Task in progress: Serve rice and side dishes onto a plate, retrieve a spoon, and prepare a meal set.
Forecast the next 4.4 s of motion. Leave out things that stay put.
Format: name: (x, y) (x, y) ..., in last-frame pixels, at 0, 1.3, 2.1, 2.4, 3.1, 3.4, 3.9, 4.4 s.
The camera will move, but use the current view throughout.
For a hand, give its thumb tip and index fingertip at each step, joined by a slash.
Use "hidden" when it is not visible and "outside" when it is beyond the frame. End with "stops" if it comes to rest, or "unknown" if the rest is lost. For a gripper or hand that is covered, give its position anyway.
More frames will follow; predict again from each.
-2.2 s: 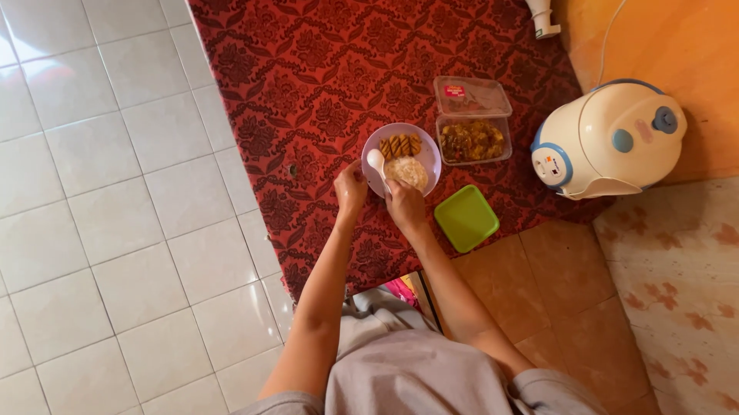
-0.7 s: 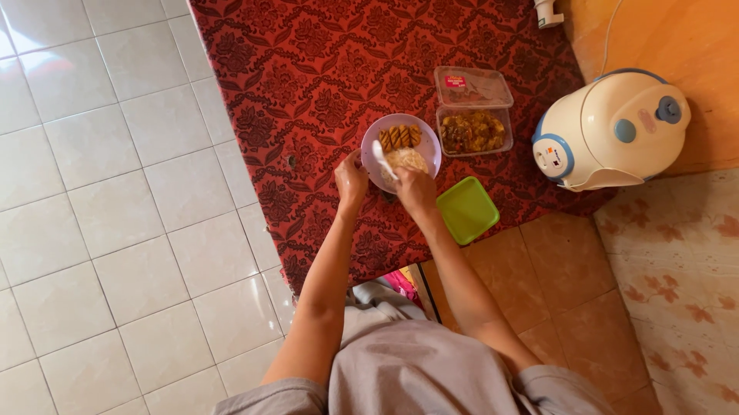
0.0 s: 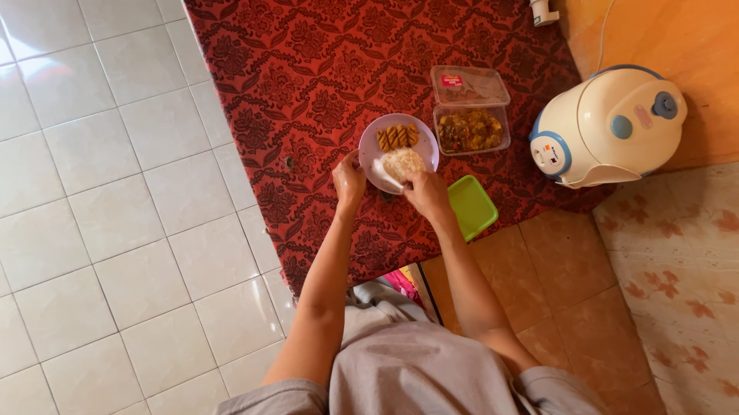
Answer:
white plastic spoon: (387, 174) (393, 163) (390, 159) (417, 156) (425, 152) (425, 154) (387, 162) (374, 166)
left hand: (358, 168)/(357, 148) (334, 160)/(335, 149) (337, 154)/(336, 144) (348, 155)/(347, 145) (350, 166)/(352, 149) stops
right hand: (404, 188)/(403, 182) (407, 178)/(408, 173) (399, 180)/(402, 175) (419, 179)/(424, 175) (432, 169)/(435, 165) (434, 171)/(435, 167) (398, 185)/(401, 183) (380, 189)/(382, 185)

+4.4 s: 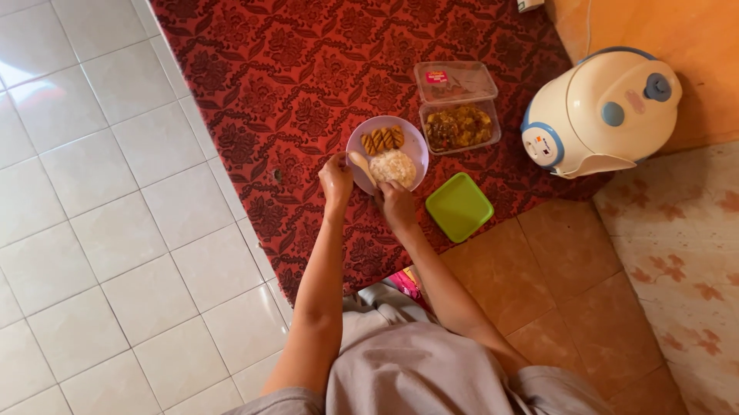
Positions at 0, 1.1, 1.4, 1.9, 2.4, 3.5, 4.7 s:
purple plate with rice and side dish: (387, 156) (387, 156) (386, 156) (382, 154) (395, 141) stops
clear lidded food container: (457, 110) (457, 110) (457, 110) (457, 110) (457, 110) (448, 96) (455, 86)
left hand: (343, 166)/(343, 151) (343, 162)/(340, 151) (341, 164)/(340, 153) (333, 164)/(336, 155) (334, 140)/(325, 132) (401, 106)/(392, 109) (395, 111)/(390, 99)
right hand: (375, 189)/(376, 185) (374, 183)/(379, 182) (420, 163)/(425, 158) (415, 161)/(416, 159) (446, 135)/(448, 132) (470, 81)/(470, 80) (460, 81)/(458, 73)

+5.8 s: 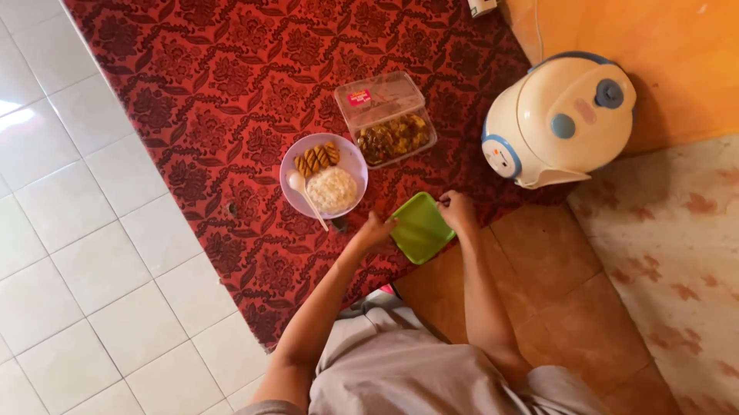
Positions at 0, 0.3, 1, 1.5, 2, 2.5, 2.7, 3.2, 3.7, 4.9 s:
square green plastic lid: (421, 227) (411, 204) (405, 182) (403, 177) (419, 172) (421, 154) (419, 162) (371, 177) (272, 224) outside
left hand: (398, 217)/(375, 212) (371, 182)/(376, 192) (393, 190)/(394, 159) (390, 181)/(397, 147) (402, 183)/(415, 156) (408, 187)/(421, 162) (412, 187)/(428, 170) (341, 161)/(326, 142) (242, 213)/(243, 200) outside
right hand: (437, 200)/(441, 196) (434, 196)/(437, 189) (422, 154)/(432, 139) (421, 165)/(439, 149) (436, 151)/(462, 136) (435, 155)/(432, 148) (473, 154)/(442, 151) (399, 156)/(386, 153) (318, 184)/(309, 175) outside

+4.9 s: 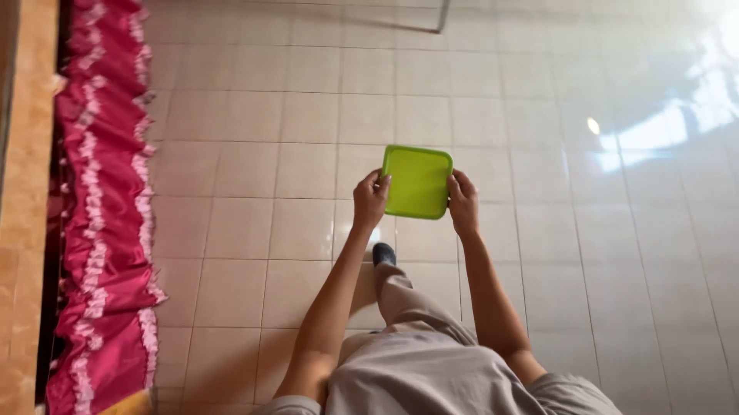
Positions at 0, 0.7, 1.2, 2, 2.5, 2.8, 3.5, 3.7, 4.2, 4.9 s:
square green plastic lid: (416, 182) (276, 77) outside outside outside outside outside outside outside outside
left hand: (389, 175)/(389, 171) (258, 89)/(259, 91) outside outside outside outside outside outside outside outside
right hand: (450, 175)/(442, 168) (303, 63)/(297, 65) outside outside outside outside outside outside outside outside

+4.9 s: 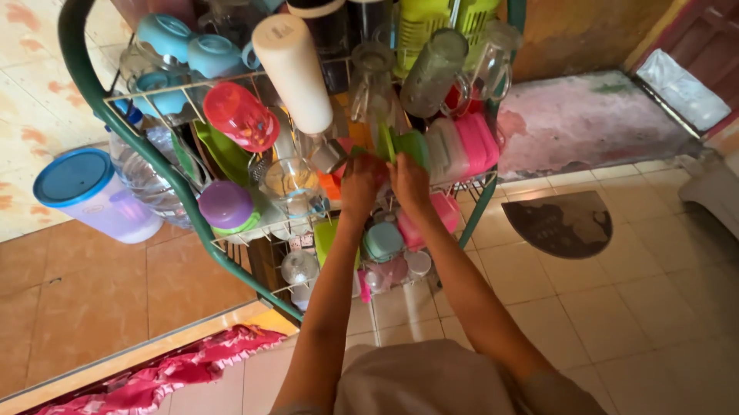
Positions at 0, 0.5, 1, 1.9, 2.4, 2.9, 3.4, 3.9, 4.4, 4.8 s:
square green plastic lid: (389, 144) (390, 136) (388, 133) (421, 126) stops
white floral plate: hidden hidden hidden hidden hidden hidden hidden hidden (373, 84) (384, 111)
left hand: (380, 177)/(378, 158) (379, 162)/(371, 138) (375, 163)/(366, 136) (349, 133)/(335, 105) (338, 105)/(330, 86) (344, 115)/(334, 107) (337, 108)/(342, 102) (351, 116)/(350, 112) (354, 116)/(345, 105) (351, 129)/(359, 126)
right hand: (389, 161)/(397, 157) (390, 156)/(396, 134) (391, 157)/(395, 135) (354, 102)/(359, 84) (325, 109)/(324, 103) (334, 122)/(337, 115) (329, 125)/(332, 123) (350, 95)/(348, 99) (389, 89)/(383, 92) (409, 112)/(404, 111)

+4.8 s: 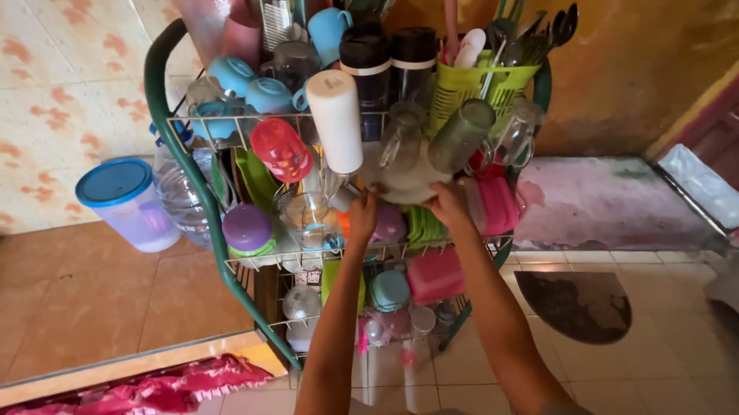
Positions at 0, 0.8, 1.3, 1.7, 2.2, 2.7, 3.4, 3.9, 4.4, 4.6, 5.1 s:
white floral plate: (405, 175) (389, 285) (295, 354) outside outside outside outside hidden hidden hidden hidden
left hand: (370, 188)/(379, 186) (339, 285)/(354, 277) (230, 376)/(254, 352) outside outside outside outside unknown
right hand: (430, 180)/(426, 177) (438, 262)/(422, 260) (344, 313)/(328, 312) (231, 379)/(217, 380) outside outside outside unknown

